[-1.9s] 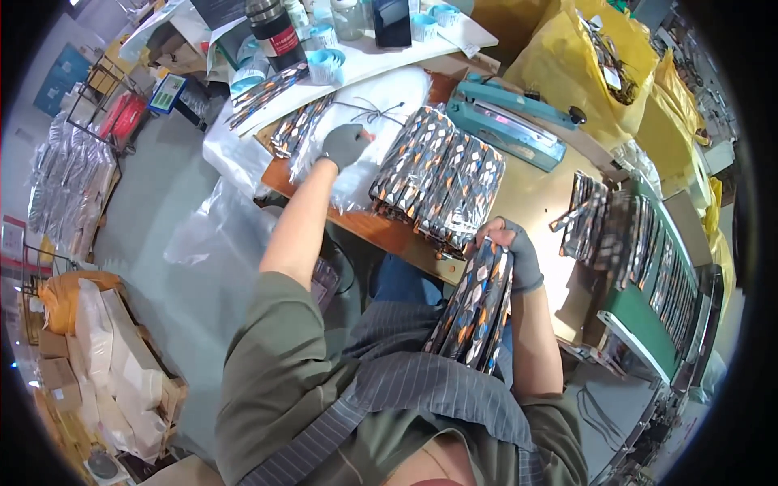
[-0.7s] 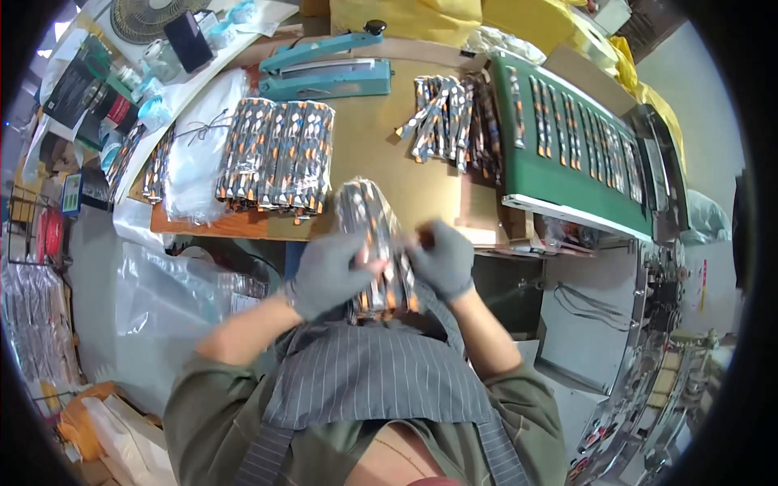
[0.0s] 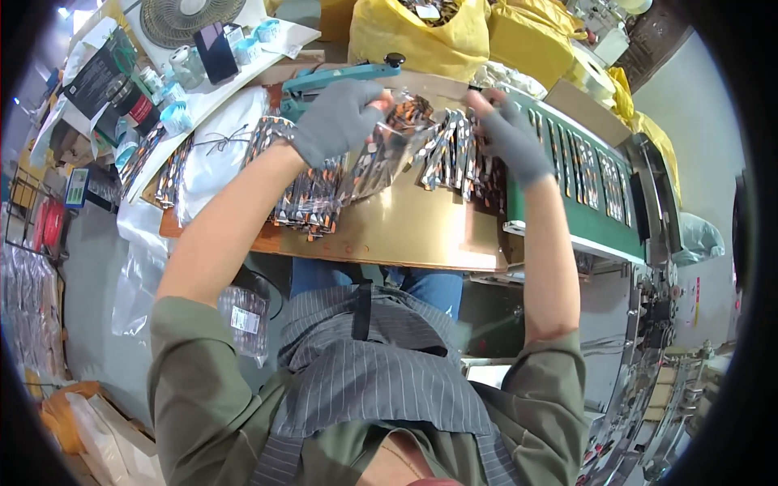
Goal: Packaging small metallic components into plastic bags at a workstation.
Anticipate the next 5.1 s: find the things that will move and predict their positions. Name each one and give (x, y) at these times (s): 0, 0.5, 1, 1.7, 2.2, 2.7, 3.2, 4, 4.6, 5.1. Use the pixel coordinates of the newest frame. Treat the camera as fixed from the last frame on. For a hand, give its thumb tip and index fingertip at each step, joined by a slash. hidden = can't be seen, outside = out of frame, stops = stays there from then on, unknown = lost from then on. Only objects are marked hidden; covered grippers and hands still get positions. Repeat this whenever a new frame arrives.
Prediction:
bundle of wrapped chopsticks: (384, 148) (418, 143) (410, 159) (366, 145) (345, 145) (343, 148) (391, 184) stops
small clear plastic bag: (387, 146) (418, 140) (412, 155) (366, 143) (345, 141) (343, 145) (391, 184) stops
clear pack of wrapped chopsticks: (311, 192) (311, 192) (311, 192) (311, 192) (311, 192) (311, 192) (317, 164) (365, 113) (377, 127) (347, 130)
teal heat sealer: (326, 83) (326, 83) (326, 83) (326, 83) (338, 91) (336, 105) (337, 85) stops
left hand: (385, 106)/(391, 111) (364, 101)/(368, 97) (387, 109)/(389, 111) (373, 146)/(362, 107) (342, 125)/(331, 135) (344, 131)/(337, 136) (310, 221)/(305, 201) (318, 73)/(322, 80) (366, 130)/(364, 98) (337, 93)/(338, 99)
right hand: (477, 107)/(485, 102) (481, 110)/(476, 110) (459, 123)/(467, 116) (388, 76)/(406, 85) (379, 57)/(387, 57) (386, 82)/(395, 85) (328, 211)/(322, 190) (422, 81)/(424, 82) (394, 78)/(405, 90) (368, 68)/(373, 95)

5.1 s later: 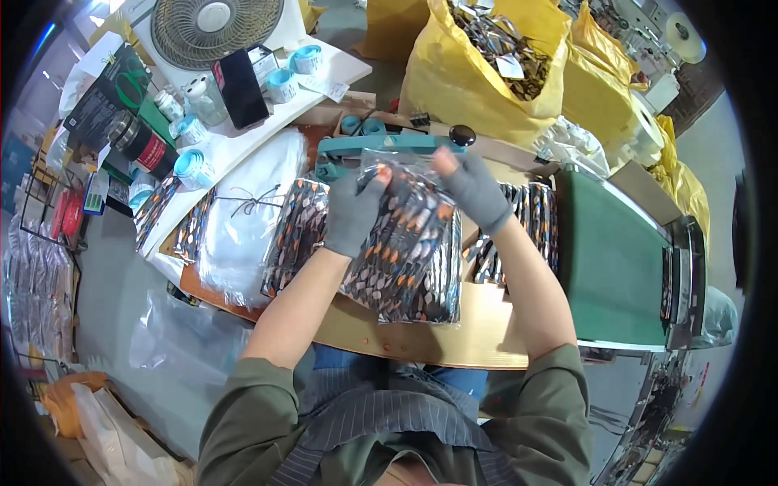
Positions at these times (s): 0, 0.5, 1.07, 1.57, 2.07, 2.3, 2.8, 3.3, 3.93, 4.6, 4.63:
clear pack of wrapped chopsticks: (399, 237) (397, 255) (406, 234) (393, 227) (383, 237) (359, 254) stops
bundle of wrapped chopsticks: (525, 225) (525, 225) (525, 225) (525, 225) (514, 239) (512, 239) (484, 272) (509, 351) (363, 422) (415, 448) (415, 456)
small clear plastic bag: hidden hidden hidden hidden hidden hidden hidden hidden (250, 235) (364, 297) (385, 299)
left hand: (388, 176)/(388, 179) (392, 203)/(391, 194) (407, 203)/(403, 210) (391, 202)/(385, 208) (382, 200)/(357, 189) (490, 209)/(454, 194) (476, 251)/(465, 237) (486, 356)/(499, 301) (253, 228)/(246, 227) (356, 267)/(365, 281) (381, 270)/(382, 282)
right hand: (433, 157)/(434, 186) (426, 196)/(437, 173) (420, 94)/(433, 97) (444, 141)/(452, 144) (519, 167)/(540, 162) (525, 201)/(548, 210) (477, 245)/(467, 241) (482, 337)/(518, 276) (398, 317)/(390, 319) (451, 328)/(426, 296) (452, 335)/(424, 295)

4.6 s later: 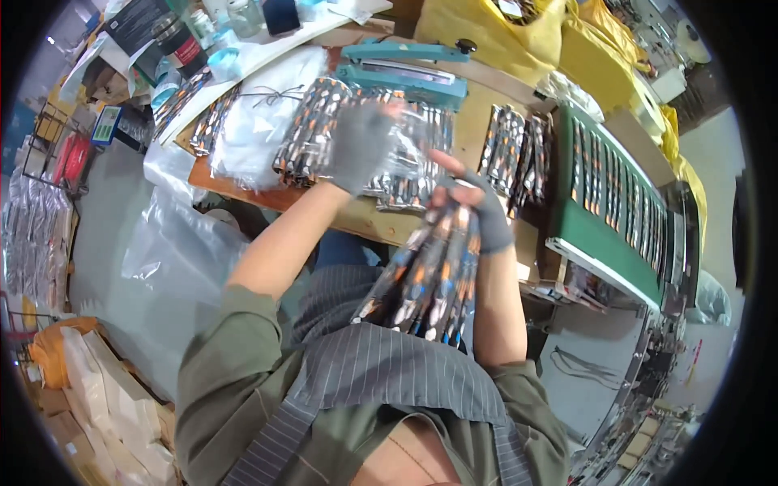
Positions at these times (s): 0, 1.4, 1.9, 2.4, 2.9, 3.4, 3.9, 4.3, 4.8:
bundle of wrapped chopsticks: (425, 164) (425, 164) (425, 164) (425, 164) (425, 164) (435, 151) hidden hidden hidden
small clear plastic bag: (425, 164) (425, 164) (425, 164) (425, 164) (425, 164) (435, 151) hidden hidden hidden
bundle of wrapped chopsticks: (432, 273) (538, 216) (529, 203) (401, 148) (389, 134) (375, 140) (307, 216) (267, 135) (150, 266)
small clear plastic bag: (399, 146) (533, 207) (524, 199) (401, 147) (389, 134) (374, 140) (326, 211) (327, 119) (148, 267)
teal heat sealer: (404, 70) (404, 70) (404, 70) (404, 65) (385, 74) (399, 67) stops
large clear plastic bag: (185, 249) (185, 249) (185, 249) (185, 249) (185, 249) (185, 249) (185, 249) (218, 257) (211, 283)
left hand: (398, 113)/(397, 134) (526, 155)/(520, 157) (551, 159)/(553, 148) (409, 122)/(406, 121) (384, 109)/(381, 112) (377, 119)/(370, 107) (284, 185)/(298, 179) (135, 256)/(133, 266) (142, 318)/(152, 311)
right hand: (459, 188)/(433, 161) (588, 210)/(588, 211) (544, 188)/(557, 177) (451, 35)/(468, 38) (445, 61)/(452, 66) (430, 161)/(471, 139) (373, 211)/(357, 195) (367, 123)/(366, 102) (162, 256)/(145, 240)

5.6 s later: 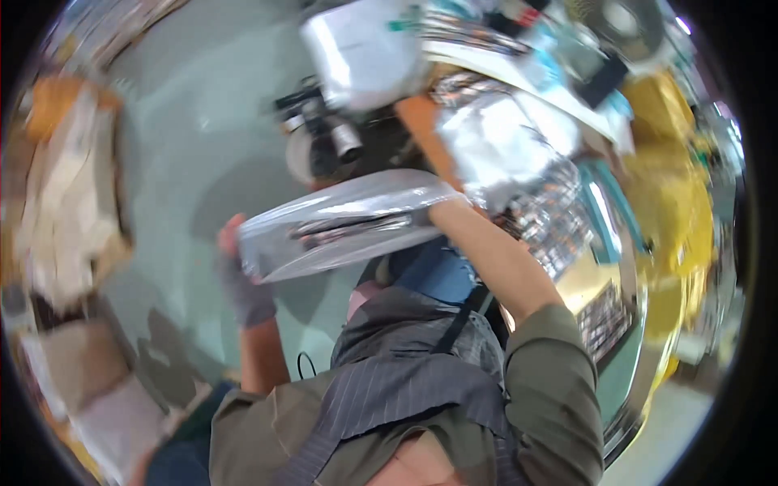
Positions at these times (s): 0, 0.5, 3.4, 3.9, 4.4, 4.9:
large clear plastic bag: (340, 228) (320, 171) (359, 178) stops
bundle of wrapped chopsticks: (604, 322) (604, 322) (526, 366) (554, 353) (611, 327) (627, 341)
small clear plastic bag: hidden hidden (587, 301) (550, 328) (604, 315) (617, 332)
left hand: (221, 236)/(235, 217) (232, 154)/(229, 143) (595, 342)/(581, 331) (552, 371)/(563, 358) (633, 292)/(622, 287) (649, 339)/(644, 334)
right hand: (375, 219)/(364, 205) (537, 204)/(562, 178) (587, 316)/(582, 293) (555, 360)/(558, 362) (630, 346)/(631, 346) (629, 346)/(644, 340)

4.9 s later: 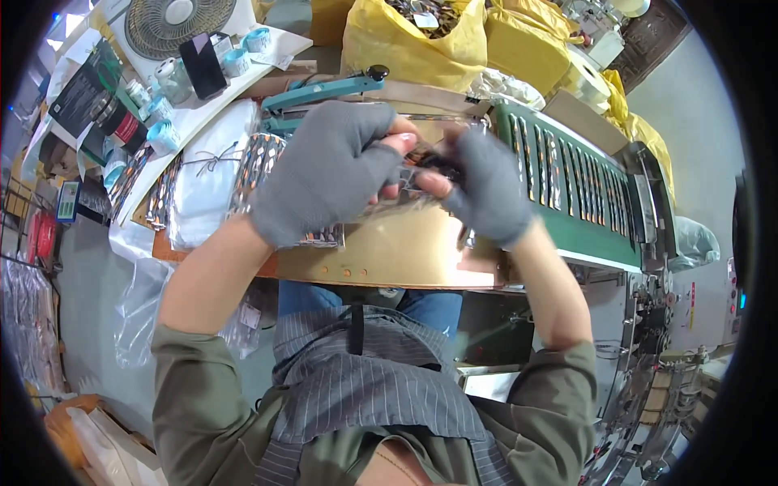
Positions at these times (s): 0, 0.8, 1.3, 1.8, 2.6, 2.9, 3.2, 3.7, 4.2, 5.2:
teal heat sealer: (316, 97) (323, 117) (317, 120) (335, 102) stops
bundle of wrapped chopsticks: (407, 182) (339, 178) (329, 182) (307, 175) stops
small clear plastic bag: (407, 182) (336, 168) (331, 170) (307, 173) stops
patterned chopstick sleeve: (438, 117) (438, 117) (438, 117) (415, 98) (455, 151) (473, 209) (536, 278) (461, 271) (404, 259) (399, 240)
patterned chopstick sleeve: hidden hidden hidden hidden (441, 156) (456, 201) (447, 173) (454, 213) (396, 197) (390, 183)
bare wooden chopsticks: hidden hidden hidden hidden hidden hidden hidden (506, 229) (541, 189) (498, 200)
left hand: (407, 149)/(409, 150) (327, 138)/(319, 146) (322, 141)/(320, 142) (303, 169)/(295, 158) (411, 144)/(437, 163) (379, 145)/(403, 158) (465, 219)/(468, 232) (448, 275)/(452, 294) (400, 258)/(400, 273) (397, 244)/(404, 257)
right hand: (426, 177)/(448, 143) (370, 79)/(381, 80) (370, 92)/(378, 94) (429, 101)/(425, 94) (496, 148)/(492, 154) (524, 227)/(524, 232) (601, 282)/(590, 278) (471, 253)/(456, 253) (595, 181)/(583, 180) (538, 174)/(510, 156)

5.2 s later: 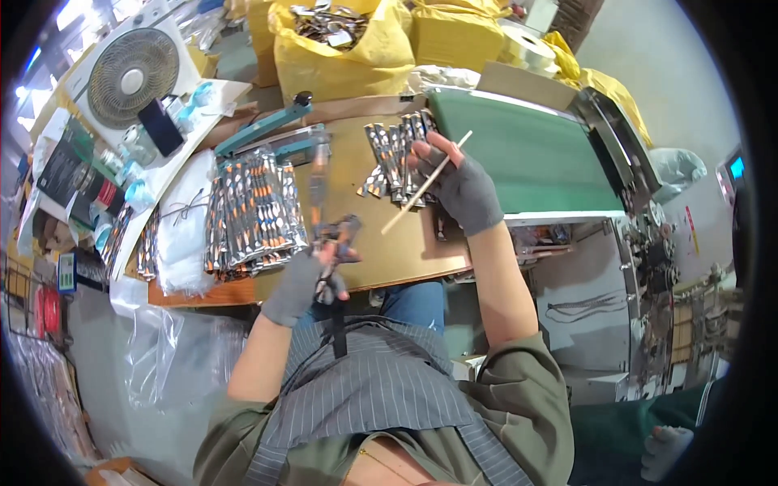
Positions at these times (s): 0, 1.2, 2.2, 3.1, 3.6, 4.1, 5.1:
patterned chopstick sleeve: (337, 243) (420, 254) (397, 231) hidden hidden hidden hidden
patterned chopstick sleeve: (319, 194) (398, 273) (374, 208) hidden hidden hidden hidden
bare wooden chopsticks: (427, 182) (454, 206) hidden hidden hidden hidden hidden
bundle of wrapped chopsticks: (399, 158) (399, 158) (399, 158) (395, 162) (366, 214) (359, 162) (312, 284)
left hand: (337, 247)/(352, 258) (396, 263)/(398, 292) (369, 220)/(369, 220) (367, 147)/(347, 148) (360, 197)/(355, 208) (353, 223)/(348, 200) (161, 255)/(151, 249)
right hand: (457, 144)/(429, 137) (408, 245)/(393, 238) (628, 344)/(641, 348) (395, 150)/(430, 140) (371, 196)/(358, 204) (351, 231)/(370, 147) (311, 229)/(307, 226)

